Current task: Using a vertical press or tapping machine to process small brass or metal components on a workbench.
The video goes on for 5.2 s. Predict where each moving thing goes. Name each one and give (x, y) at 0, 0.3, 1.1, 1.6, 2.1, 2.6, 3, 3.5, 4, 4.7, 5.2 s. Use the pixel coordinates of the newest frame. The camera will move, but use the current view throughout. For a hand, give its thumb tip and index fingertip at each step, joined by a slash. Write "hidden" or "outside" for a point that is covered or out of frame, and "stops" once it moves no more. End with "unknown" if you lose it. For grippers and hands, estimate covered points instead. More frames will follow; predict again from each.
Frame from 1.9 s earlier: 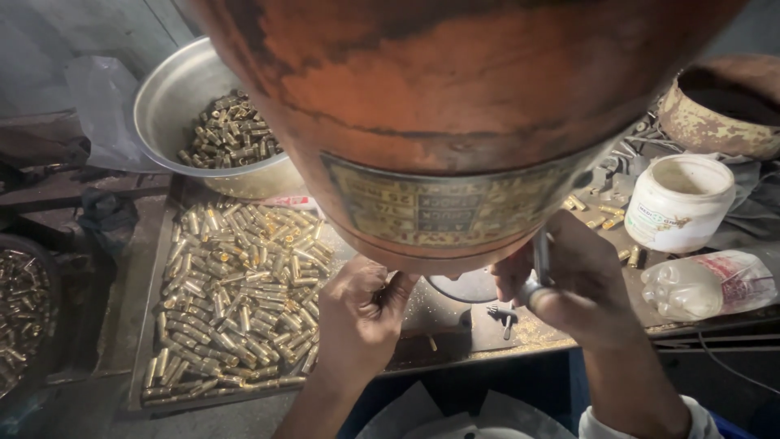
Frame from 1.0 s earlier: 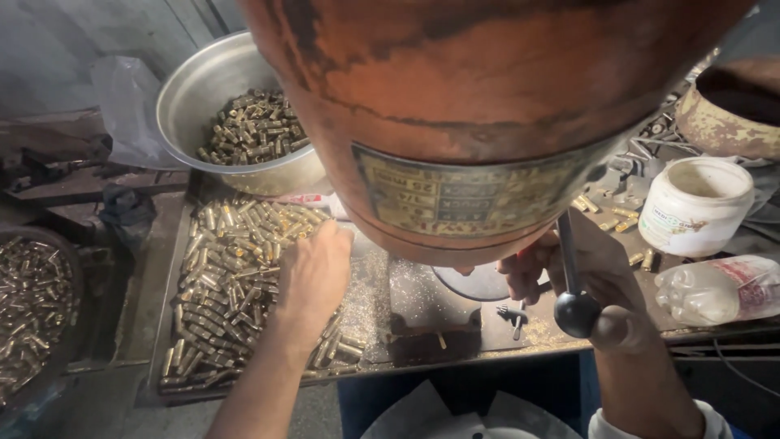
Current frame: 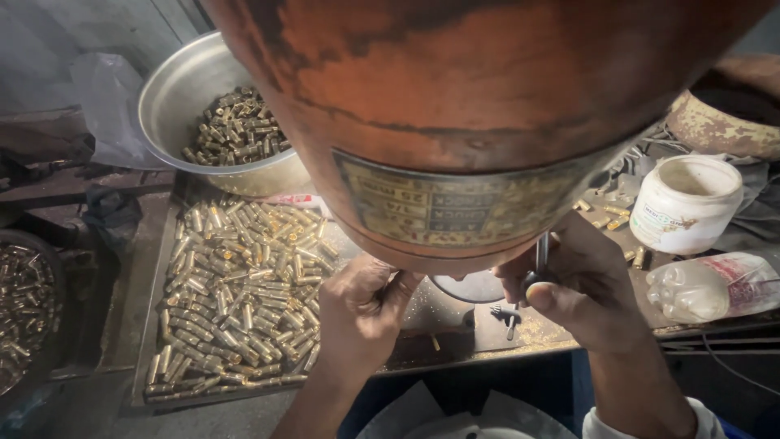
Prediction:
press feed lever with black ball knob: (540, 283) (527, 265) (568, 313) (569, 315) (568, 316) (539, 273) (564, 312) (570, 312) (569, 315) (546, 295) (527, 264)
small handful of brass sleeves: (388, 282) (391, 282) (357, 271) (339, 266) (382, 284) (392, 281) (368, 284) (350, 277) (335, 271) (384, 283) (388, 284)
left hand: (417, 268)/(412, 255) (417, 269)/(415, 258) (333, 244)/(341, 240) (363, 263)/(358, 254) (412, 271)/(411, 263) (418, 269)/(411, 260) (405, 276)/(406, 255) (326, 261)/(339, 259) (372, 270)/(373, 268) (414, 269)/(405, 262) (417, 270)/(410, 262)
right hand: (542, 294)/(513, 232) (532, 280)/(512, 226) (609, 330)/(513, 229) (607, 336)/(509, 233) (619, 334)/(508, 236) (531, 285)/(512, 220) (609, 331)/(507, 238) (607, 329)/(516, 219) (609, 337)/(511, 242) (558, 317)/(508, 226) (528, 284)/(514, 214)

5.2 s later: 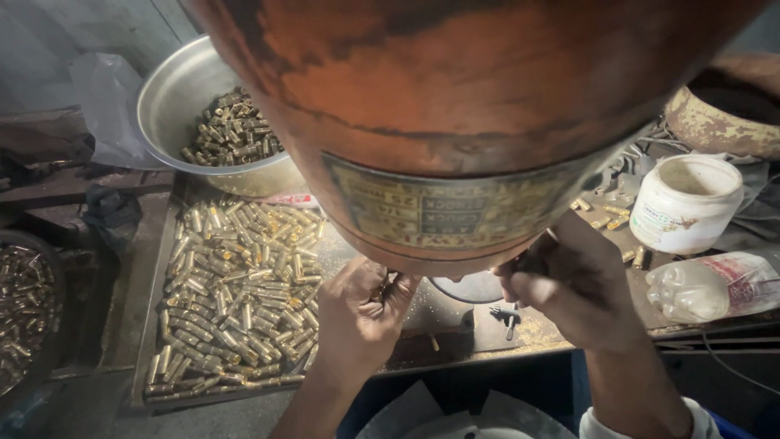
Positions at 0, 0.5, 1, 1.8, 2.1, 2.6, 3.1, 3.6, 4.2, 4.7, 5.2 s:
press feed lever with black ball knob: (526, 263) (567, 309) (582, 315) (581, 321) (582, 318) (535, 278) (567, 312) (569, 304) (579, 311) (548, 297) (525, 265)
small handful of brass sleeves: (386, 283) (249, 120) hidden hidden hidden hidden hidden hidden hidden hidden hidden
handful of brass sleeves: hidden hidden hidden (367, 265) (407, 264) (400, 269) (399, 271) (388, 270) (376, 268) (399, 270) (396, 273)
left hand: (416, 269)/(409, 261) (257, 121)/(263, 147) (303, 203)/(311, 193) (372, 272)/(366, 269) (405, 271)/(395, 263) (414, 270)/(404, 264) (410, 274)/(408, 261) (352, 359)/(356, 333) (376, 280)/(386, 259) (414, 268)/(413, 256) (416, 268)/(416, 256)
right hand: (528, 283)/(513, 213) (601, 334)/(517, 241) (613, 337)/(525, 233) (613, 299)/(518, 244) (572, 254)/(512, 248) (530, 290)/(515, 205) (602, 323)/(517, 223) (608, 322)/(511, 219) (626, 328)/(513, 231) (566, 313)/(510, 230) (530, 284)/(511, 216)

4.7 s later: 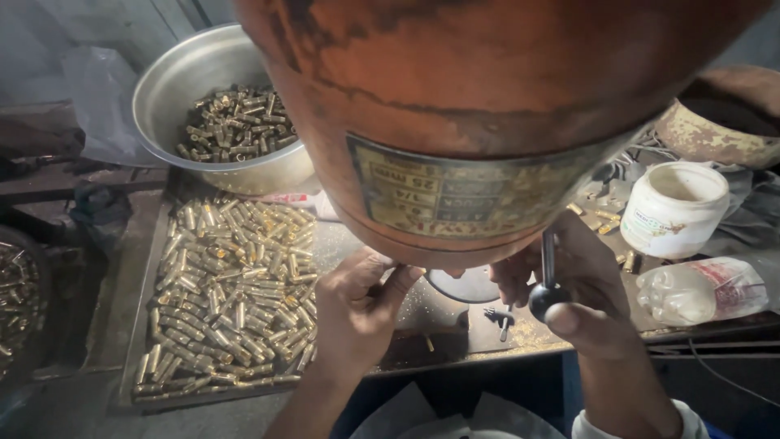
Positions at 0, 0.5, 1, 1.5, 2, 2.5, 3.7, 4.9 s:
press feed lever with black ball knob: (550, 299) (526, 267) (575, 312) (569, 314) (574, 320) (535, 286) (568, 319) (537, 288)
handful of brass sleeves: (400, 271) (397, 273) (311, 293) (346, 301) (398, 273) hidden hidden (391, 277)
left hand: (415, 269)/(414, 256) (417, 269)/(417, 257) (343, 292)/(346, 292) (361, 308)/(361, 296) (413, 271)/(401, 276) (411, 270)/(406, 268) (323, 318)/(324, 303) (414, 271)/(410, 265)
right hand: (568, 314)/(512, 232) (531, 286)/(513, 219) (629, 332)/(521, 228) (627, 334)/(512, 232) (628, 336)/(511, 230) (539, 298)/(510, 223) (612, 332)/(508, 243) (543, 302)/(516, 220)

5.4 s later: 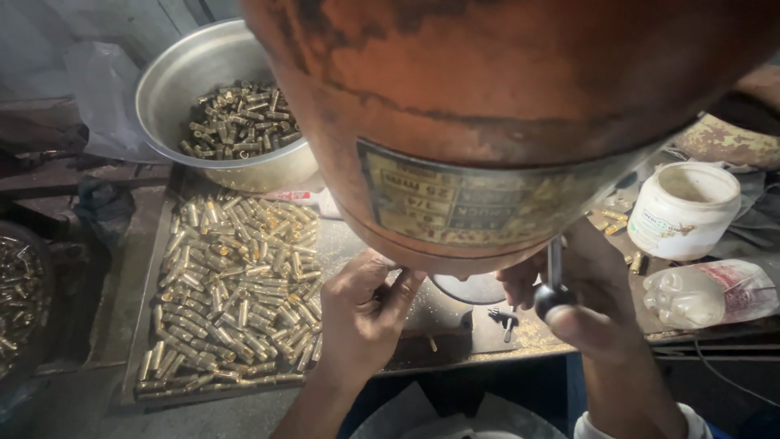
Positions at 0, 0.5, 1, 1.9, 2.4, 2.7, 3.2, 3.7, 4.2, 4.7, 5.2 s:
press feed lever with black ball knob: (555, 300) (584, 323) (582, 326) (560, 311) (563, 317) (564, 321) (571, 319) (575, 326) (547, 304) (555, 312) (563, 320)
handful of brass sleeves: (392, 276) (272, 287) (308, 285) (384, 279) (385, 280) (360, 294) (353, 295) (346, 295) (382, 283) (379, 289) (265, 285)
left hand: (416, 271)/(416, 260) (308, 271)/(308, 265) (340, 327)/(326, 323) (410, 268)/(412, 253) (411, 270)/(413, 254) (404, 279)/(403, 266) (325, 317)/(323, 303) (384, 275)/(382, 258) (413, 272)/(409, 261) (415, 272)/(415, 260) (295, 275)/(298, 266)
right hand: (555, 302)/(520, 224) (620, 335)/(531, 260) (613, 327)/(527, 262) (586, 331)/(512, 243) (530, 286)/(509, 254) (588, 327)/(512, 247) (625, 343)/(512, 245) (630, 343)/(510, 241) (560, 318)/(509, 233) (533, 290)/(509, 231) (595, 337)/(512, 232)

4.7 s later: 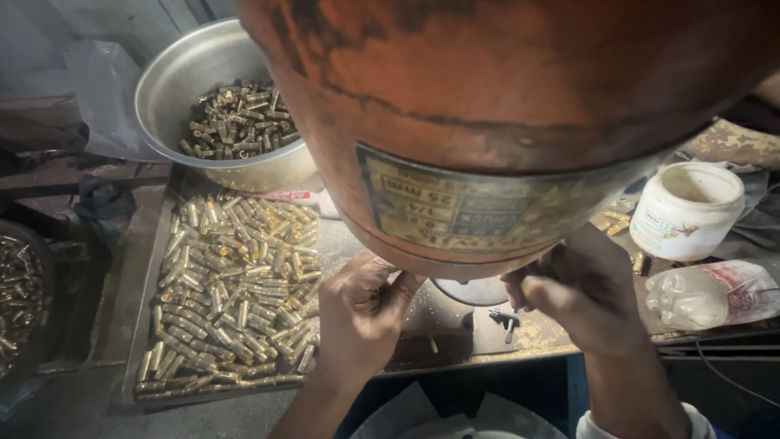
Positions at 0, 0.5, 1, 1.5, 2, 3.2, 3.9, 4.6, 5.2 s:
press feed lever with black ball knob: (563, 309) (572, 317) (575, 322) (582, 322) (538, 279) (576, 323) (576, 324) (543, 285) (569, 319)
handful of brass sleeves: (383, 285) (267, 282) (330, 293) (379, 286) (383, 284) hidden (372, 289) (385, 293) (284, 300)
left hand: (420, 268)/(420, 257) (298, 272)/(301, 263) (360, 300)/(351, 275) (413, 269)/(402, 276) (416, 269)/(414, 256) (314, 299)/(312, 302) (406, 272)/(403, 265) (418, 274)/(414, 257) (272, 257)/(276, 256)
right hand: (540, 287)/(516, 228) (605, 334)/(519, 228) (623, 340)/(519, 234) (609, 335)/(516, 250) (536, 295)/(518, 226) (617, 342)/(526, 245) (628, 347)/(516, 241) (537, 292)/(523, 220) (611, 341)/(520, 231)

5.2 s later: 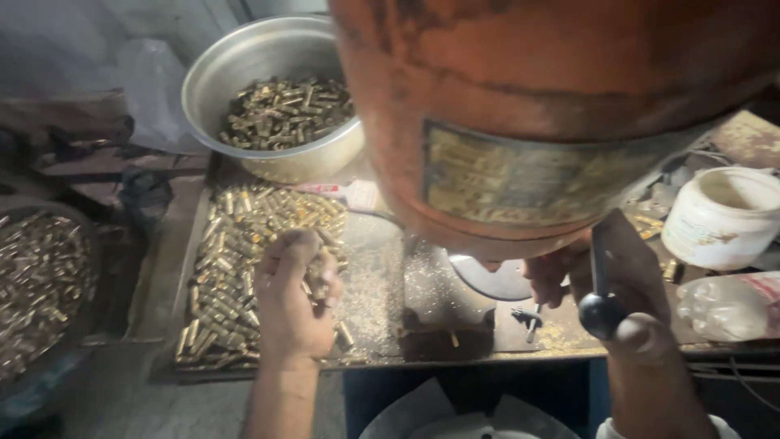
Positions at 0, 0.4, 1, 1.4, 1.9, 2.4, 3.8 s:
press feed lever with black ball knob: (601, 312) (605, 315) (606, 317) (604, 319) (573, 279) (604, 315) (612, 323)
handful of brass sleeves: (316, 280) (327, 279) (342, 276) (405, 277) (414, 279) (361, 265) (390, 268)
left hand: (307, 239)/(310, 238) (325, 294)/(315, 282) (366, 270)/(373, 264) (435, 264)/(424, 269) (447, 262)/(444, 254) (376, 253)/(377, 240) (423, 263)/(421, 257)
right hand: (645, 334)/(553, 225) (648, 334)/(559, 228) (652, 339)/(552, 230) (655, 345)/(549, 225) (569, 288)/(553, 227) (644, 336)/(563, 217) (676, 342)/(550, 236)

